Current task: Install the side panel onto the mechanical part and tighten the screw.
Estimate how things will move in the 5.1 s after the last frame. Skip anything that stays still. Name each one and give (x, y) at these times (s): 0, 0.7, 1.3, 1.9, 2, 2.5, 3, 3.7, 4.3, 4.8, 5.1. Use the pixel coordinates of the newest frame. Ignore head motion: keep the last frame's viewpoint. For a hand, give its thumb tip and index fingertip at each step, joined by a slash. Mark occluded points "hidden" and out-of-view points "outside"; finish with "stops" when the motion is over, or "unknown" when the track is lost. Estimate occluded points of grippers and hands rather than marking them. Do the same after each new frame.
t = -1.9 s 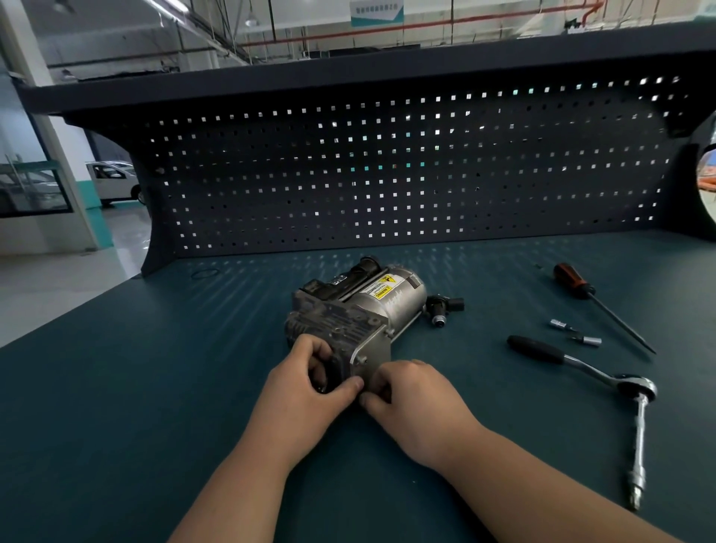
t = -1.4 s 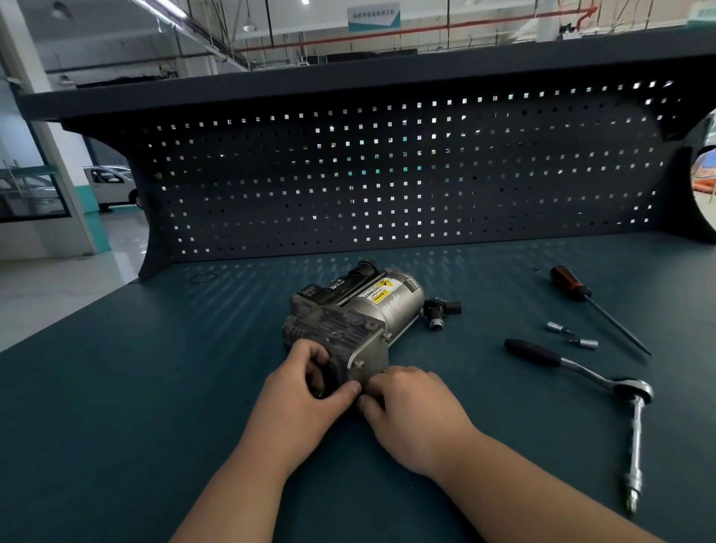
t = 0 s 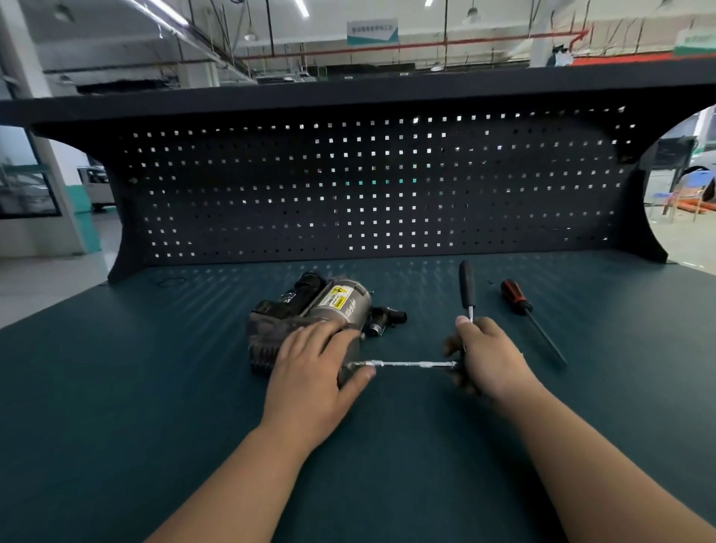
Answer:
ratchet wrench with black handle and extension bar: (465, 341) (478, 338) (486, 340) (496, 347) (499, 350) (450, 402) (484, 351) (490, 350) (491, 352) (469, 361) (478, 353)
left hand: (372, 367)/(354, 337) (368, 358)/(362, 354) (366, 357)/(361, 353) (367, 357)/(357, 342) (367, 356)/(359, 345) (368, 358)/(365, 351) (365, 360)/(360, 335) (367, 355)/(361, 337) (365, 355)/(360, 346) (370, 360)/(367, 355) (370, 356)/(364, 358)
right hand: (456, 317)/(452, 334) (458, 333)/(461, 329) (458, 365)/(447, 345) (458, 356)/(450, 354) (458, 358)/(448, 357) (445, 391)/(422, 394) (466, 356)/(455, 352) (466, 358)/(458, 356) (463, 360)/(457, 360) (452, 339)/(452, 358) (463, 346)/(448, 348)

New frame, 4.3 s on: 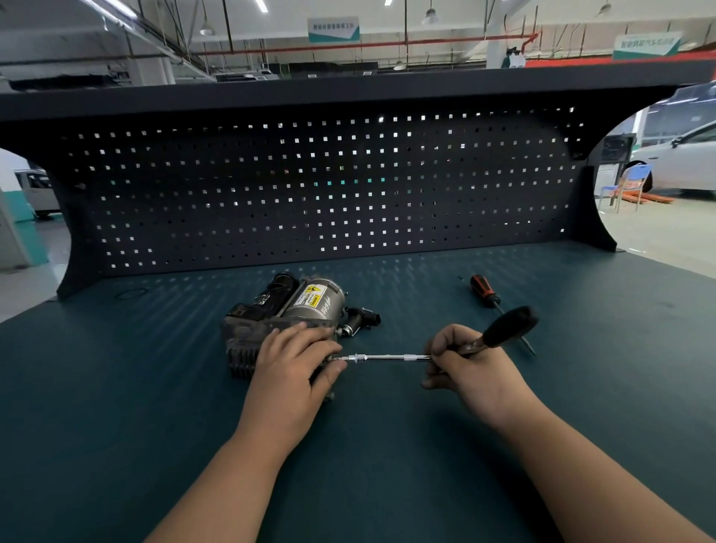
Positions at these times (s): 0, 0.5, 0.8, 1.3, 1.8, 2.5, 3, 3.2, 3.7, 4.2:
ratchet wrench with black handle and extension bar: (464, 349) (443, 359) (451, 351) (459, 345) (446, 354) (453, 337) (456, 341) stops
left hand: (341, 360)/(336, 350) (347, 364)/(344, 359) (347, 360)/(341, 362) (347, 361)/(341, 351) (350, 363)/(338, 365) (354, 365)/(343, 357) (353, 361)/(342, 364) (353, 361)/(340, 365) (352, 363)/(341, 363) (356, 362)/(335, 368)
right hand: (438, 357)/(432, 358) (427, 337)/(428, 356) (438, 343)/(423, 346) (439, 359)/(436, 349) (441, 332)/(442, 369) (440, 333)/(436, 353) (430, 354)/(439, 352) (430, 350)/(438, 354) (420, 338)/(412, 361) (420, 339)/(418, 373)

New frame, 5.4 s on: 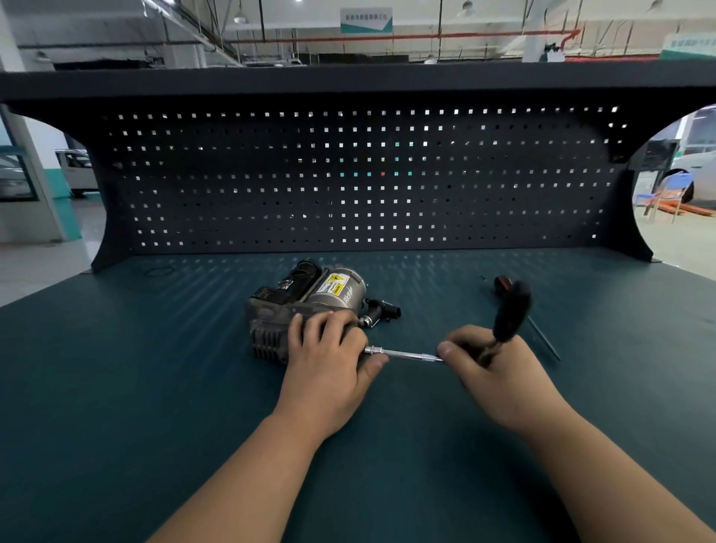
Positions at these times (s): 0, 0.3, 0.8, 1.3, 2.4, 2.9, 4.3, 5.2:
ratchet wrench with black handle and extension bar: (484, 354) (484, 353) (474, 349) (484, 344) (468, 352) stops
left hand: (379, 351)/(355, 356) (378, 355)/(356, 357) (380, 352)/(357, 358) (382, 353)/(358, 358) (378, 364)/(348, 314) (370, 352)/(358, 351) (373, 355)/(356, 355) (372, 351)/(360, 351)
right hand: (439, 344)/(434, 352) (437, 344)/(435, 357) (447, 322)/(433, 361) (443, 327)/(433, 354) (456, 311)/(422, 347) (437, 329)/(420, 357) (426, 347)/(422, 370) (424, 343)/(422, 365)

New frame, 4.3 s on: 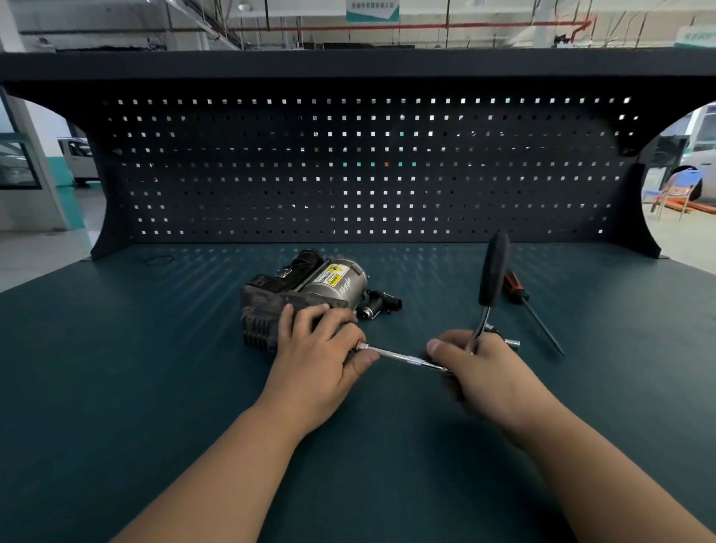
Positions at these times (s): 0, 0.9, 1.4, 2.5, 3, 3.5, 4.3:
ratchet wrench with black handle and extension bar: (471, 345) (473, 345) (472, 342) (470, 352) (463, 357) (471, 349) (473, 354)
left hand: (373, 346)/(356, 347) (372, 342)/(360, 342) (379, 336)/(360, 348) (380, 349)/(368, 339) stops
right hand: (427, 340)/(423, 363) (426, 335)/(423, 357) (425, 338)/(431, 360) (433, 338)/(428, 358) (442, 326)/(416, 358) (434, 340)/(425, 349) (422, 354)/(429, 364)

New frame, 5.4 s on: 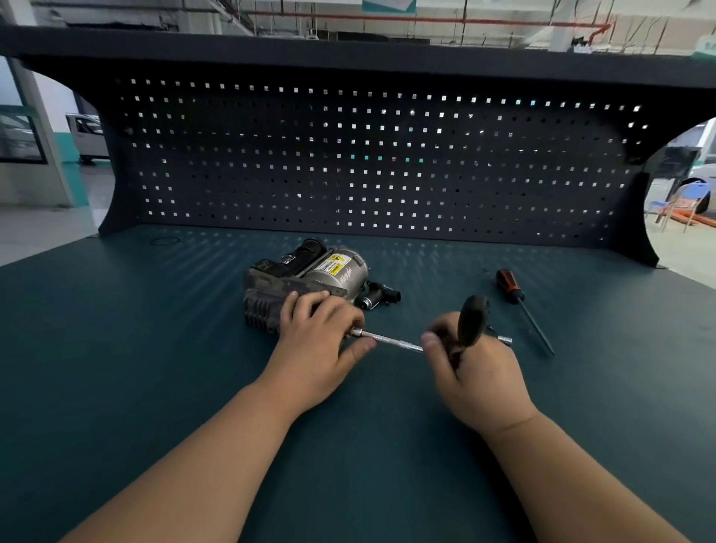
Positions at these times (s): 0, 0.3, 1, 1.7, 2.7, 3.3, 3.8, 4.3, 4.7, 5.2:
left hand: (375, 337)/(359, 322) (360, 349)/(343, 284) (362, 339)/(360, 325) (359, 340)/(356, 329) (369, 340)/(364, 333) (372, 339)/(368, 324) (373, 330)/(365, 331) (382, 340)/(367, 332) (378, 333)/(365, 333) (365, 348)/(341, 265)
right hand: (427, 330)/(427, 337) (443, 315)/(418, 347) (418, 336)/(424, 353) (414, 340)/(420, 356) (425, 326)/(431, 353) (448, 309)/(439, 353) (428, 338)/(433, 330) (442, 318)/(419, 344) (424, 351)/(420, 343) (426, 322)/(410, 352)

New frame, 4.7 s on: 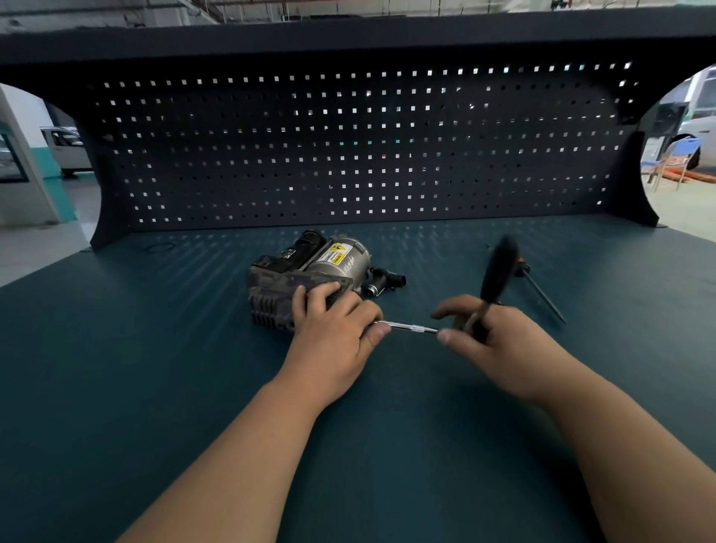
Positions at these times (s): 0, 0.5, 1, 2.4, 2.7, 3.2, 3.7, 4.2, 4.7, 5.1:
ratchet wrench with black handle and extension bar: (471, 320) (471, 320) (491, 307) (455, 318) (458, 319) (460, 315) (462, 289) (463, 306) (459, 304) (451, 311)
left hand: (390, 319)/(375, 320) (377, 335)/(345, 254) (338, 318)/(347, 291) (353, 306)/(340, 293) (353, 304)/(338, 293) (353, 302)/(338, 293) (354, 304)/(339, 291) (348, 304)/(336, 291) (345, 305)/(335, 291) (360, 312)/(358, 296)
right hand: (438, 332)/(432, 324) (436, 303)/(423, 335) (460, 305)/(451, 320) (432, 313)/(427, 317) (435, 313)/(427, 311) (437, 310)/(427, 309) (428, 287)/(424, 298) (432, 307)/(438, 328) (426, 307)/(425, 316) (448, 285)/(451, 313)

